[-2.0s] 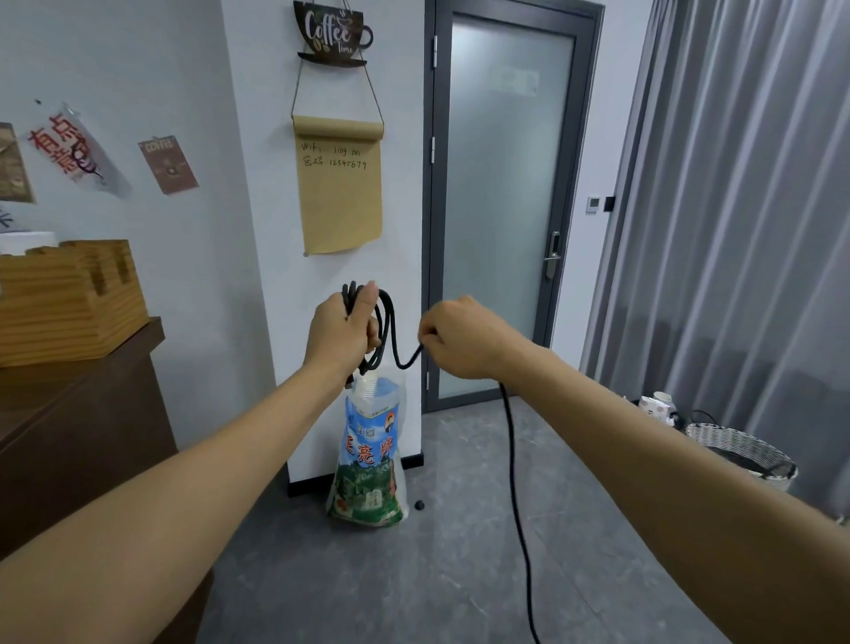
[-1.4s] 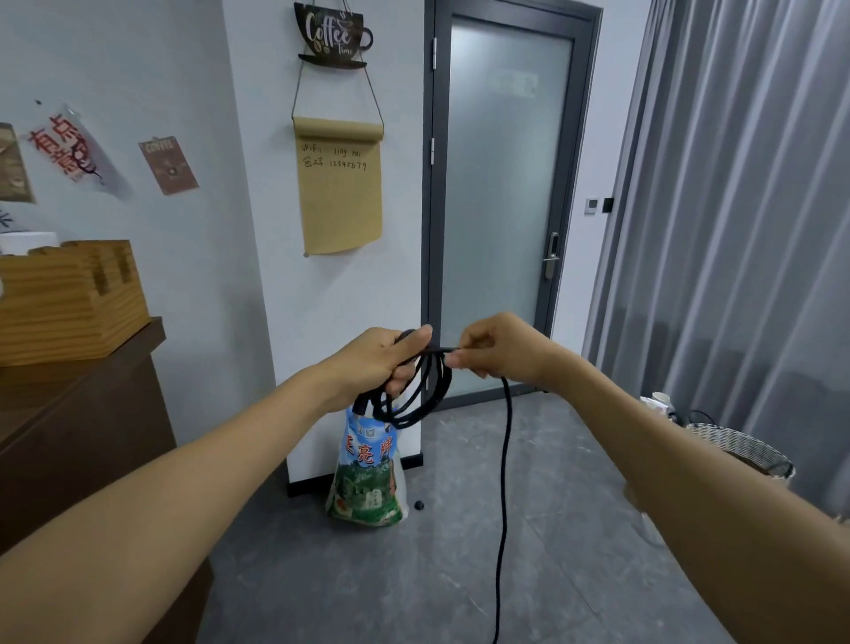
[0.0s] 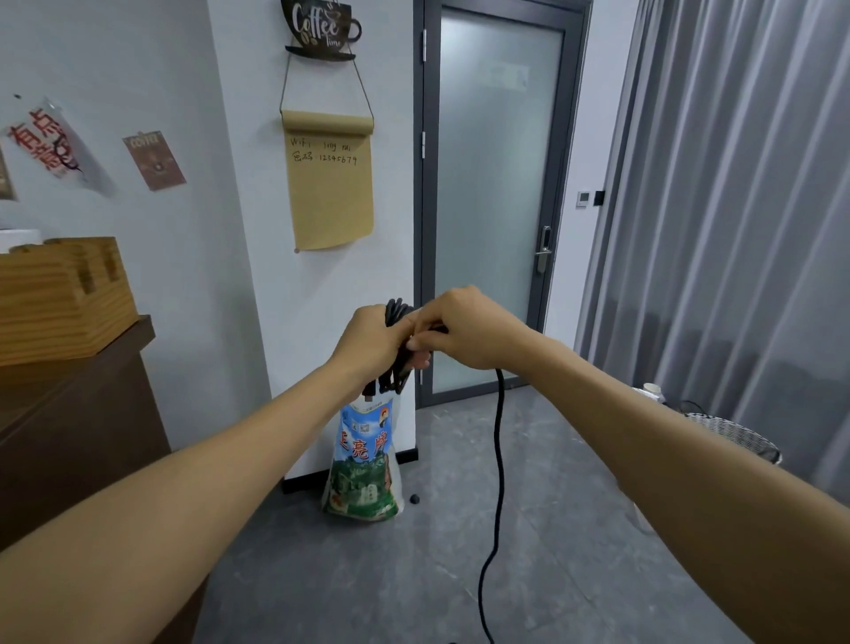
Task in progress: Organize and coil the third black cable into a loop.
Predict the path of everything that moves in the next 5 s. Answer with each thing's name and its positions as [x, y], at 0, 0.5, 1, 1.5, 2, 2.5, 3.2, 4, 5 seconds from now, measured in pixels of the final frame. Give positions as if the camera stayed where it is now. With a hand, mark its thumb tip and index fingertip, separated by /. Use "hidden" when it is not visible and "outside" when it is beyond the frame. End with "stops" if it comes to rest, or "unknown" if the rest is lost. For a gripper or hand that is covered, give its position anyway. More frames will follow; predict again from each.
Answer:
black cable: [396, 348] [424, 392] [322, 364] [345, 331] [352, 351] [356, 334] [430, 377] [333, 363] [432, 402]
left hand: [425, 308]/[415, 341] [425, 308]/[419, 357] [321, 313]/[304, 330] [347, 274]/[341, 321] [333, 288]/[336, 331] [349, 276]/[352, 317] [420, 293]/[414, 342] [328, 326]/[313, 330] [436, 336]/[435, 361]
right hand: [407, 339]/[417, 347] [437, 325]/[463, 340] [508, 363]/[507, 376] [455, 343]/[442, 346] [487, 287]/[474, 311] [479, 349]/[479, 356] [401, 336]/[431, 325] [517, 341]/[516, 343] [423, 355]/[442, 339]

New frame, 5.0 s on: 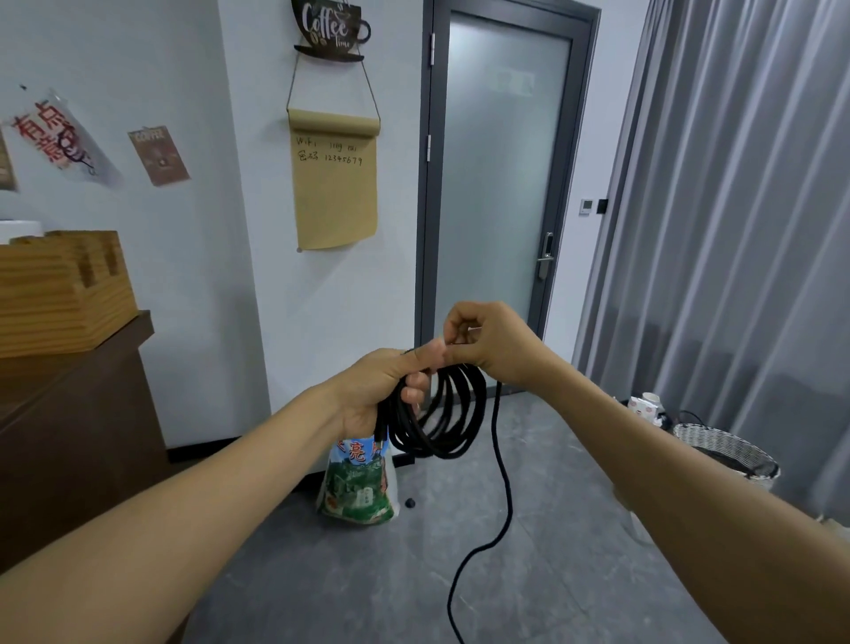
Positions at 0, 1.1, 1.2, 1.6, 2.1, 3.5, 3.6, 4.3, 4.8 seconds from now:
black cable: [438, 409] [366, 354] [378, 345] [411, 366] [427, 398] [420, 367] [430, 372] [436, 373] [440, 382]
left hand: [444, 341]/[442, 367] [370, 323]/[363, 341] [382, 316]/[378, 341] [432, 328]/[426, 354] [446, 371]/[423, 374] [418, 309]/[422, 328] [420, 307]/[432, 337] [455, 355]/[414, 352] [456, 365]/[431, 361]
right hand: [430, 361]/[449, 344] [504, 351]/[493, 360] [492, 354]/[474, 363] [421, 349]/[430, 346] [447, 357]/[477, 370] [425, 297]/[417, 307] [431, 298]/[425, 305] [426, 363]/[453, 321] [460, 354]/[463, 362]

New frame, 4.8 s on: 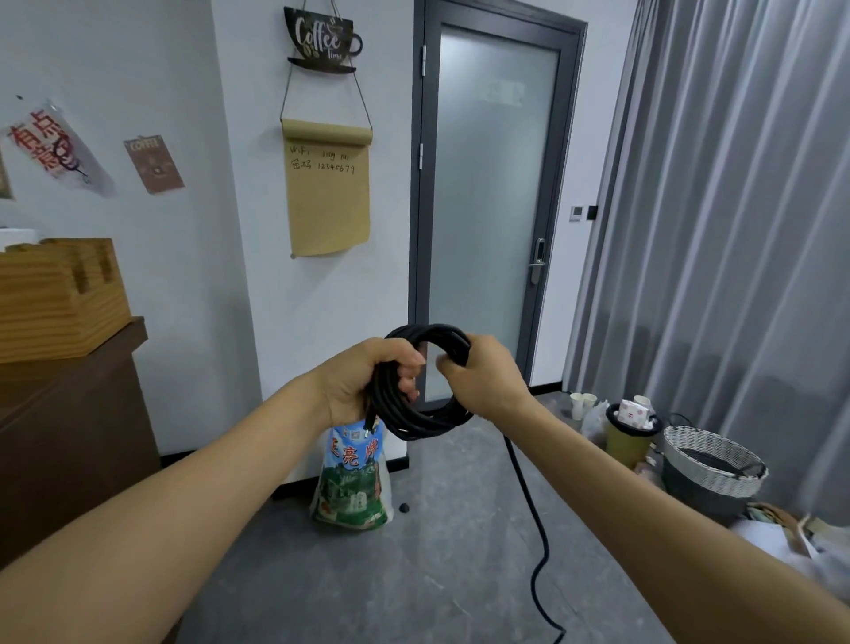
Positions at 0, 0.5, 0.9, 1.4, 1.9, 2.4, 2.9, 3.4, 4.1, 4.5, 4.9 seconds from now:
black cable: [421, 381] [422, 380] [418, 391] [357, 389] [342, 352] [414, 381] [417, 408] [321, 402] [381, 376] [421, 393] [427, 397]
left hand: [434, 364]/[411, 361] [421, 324]/[422, 353] [410, 332]/[404, 366] [348, 337]/[332, 361] [334, 306]/[330, 343] [404, 318]/[415, 350] [425, 371]/[408, 388] [321, 363]/[305, 373] [394, 338]/[375, 367] [406, 334]/[410, 372] [398, 329]/[426, 358]
right hand: [441, 355]/[443, 363] [446, 347]/[448, 359] [434, 361]/[446, 381] [483, 379]/[489, 393] [448, 371]/[443, 382] [408, 336]/[408, 344] [412, 359]/[446, 368] [508, 382]/[508, 399] [395, 372]/[400, 384] [397, 340]/[411, 350] [398, 343]/[431, 351]

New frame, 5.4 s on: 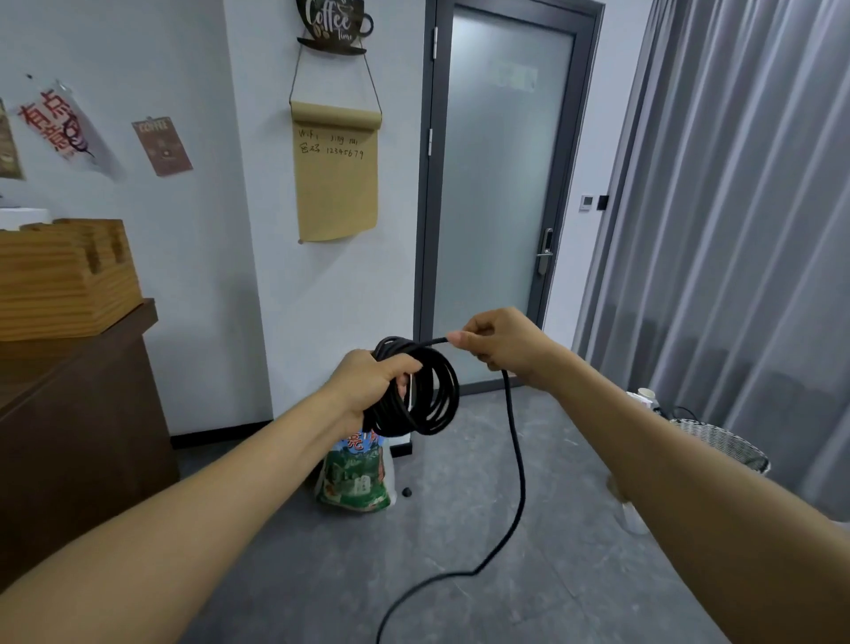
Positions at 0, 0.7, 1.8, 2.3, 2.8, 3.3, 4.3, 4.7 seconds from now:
black cable: [416, 388] [335, 344] [409, 377] [332, 353] [361, 331] [362, 338] [442, 373] [454, 380]
left hand: [417, 367]/[409, 375] [339, 324]/[338, 342] [414, 345]/[402, 356] [328, 321]/[321, 338] [363, 309]/[355, 329] [360, 317]/[356, 334] [439, 353]/[409, 353] [459, 352]/[451, 372]
right hand: [444, 335]/[462, 352] [460, 349]/[452, 354] [429, 322]/[447, 332] [503, 347]/[501, 353] [426, 387]/[452, 399] [454, 379]/[471, 398] [441, 369]/[443, 350] [470, 365]/[472, 375]

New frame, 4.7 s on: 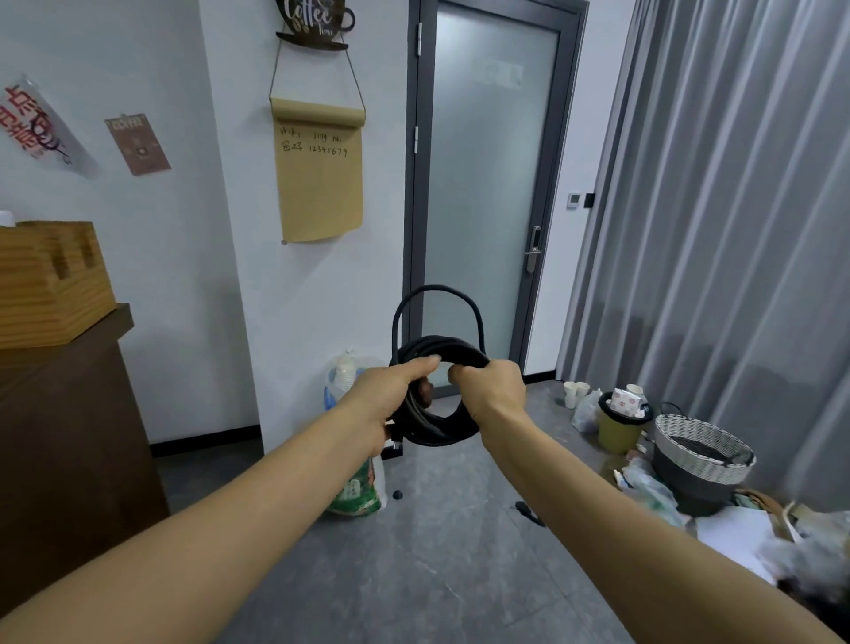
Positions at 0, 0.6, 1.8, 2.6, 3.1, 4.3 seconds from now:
black cable: [437, 389] [408, 379] [409, 385] [425, 376] [405, 352] [387, 371]
left hand: [442, 359]/[433, 381] [402, 340]/[391, 362] [407, 344]/[397, 358] [426, 338]/[404, 340] [408, 322]/[381, 321] [362, 351]/[365, 335]
right hand: [454, 372]/[456, 383] [405, 352]/[431, 335] [419, 335]/[402, 356] [436, 381]/[463, 379] [435, 331]/[433, 335] [443, 346]/[451, 360]

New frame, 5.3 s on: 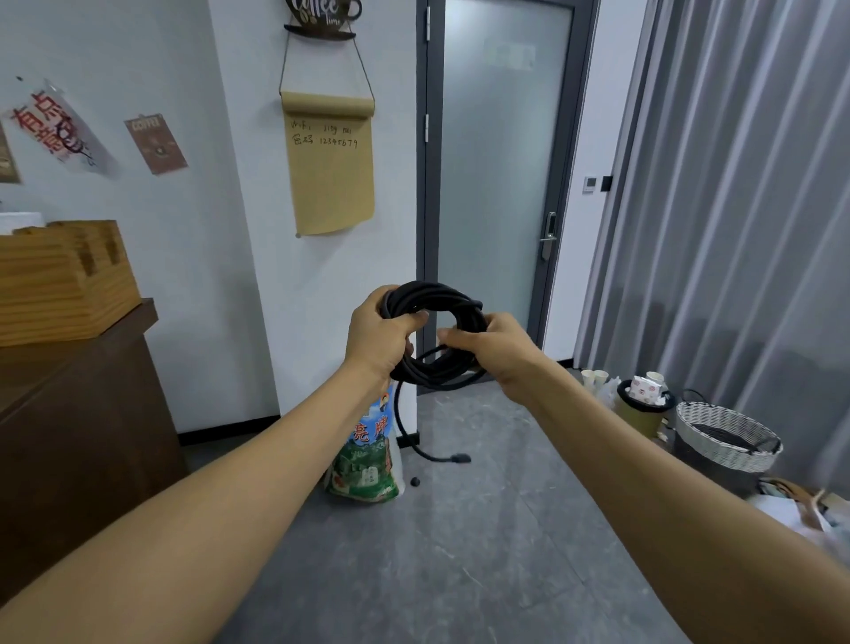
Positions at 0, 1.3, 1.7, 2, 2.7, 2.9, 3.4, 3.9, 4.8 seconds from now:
black cable: [433, 335] [405, 330] [368, 331] [361, 329] [379, 312] [400, 315] [413, 343] [397, 348] [399, 356]
left hand: [422, 316]/[417, 301] [389, 311]/[386, 300] [349, 312]/[343, 299] [340, 312]/[334, 302] [364, 311]/[349, 307] [385, 318]/[370, 311] [400, 331]/[402, 354] [391, 341]/[385, 349] [397, 331]/[400, 347]
right hand: [435, 335]/[444, 341] [404, 338]/[417, 366] [417, 349]/[431, 336] [439, 348]/[438, 367] [397, 336]/[403, 357] [404, 325]/[412, 340] [417, 349]/[424, 349] [439, 333]/[459, 325] [395, 335]/[406, 372]

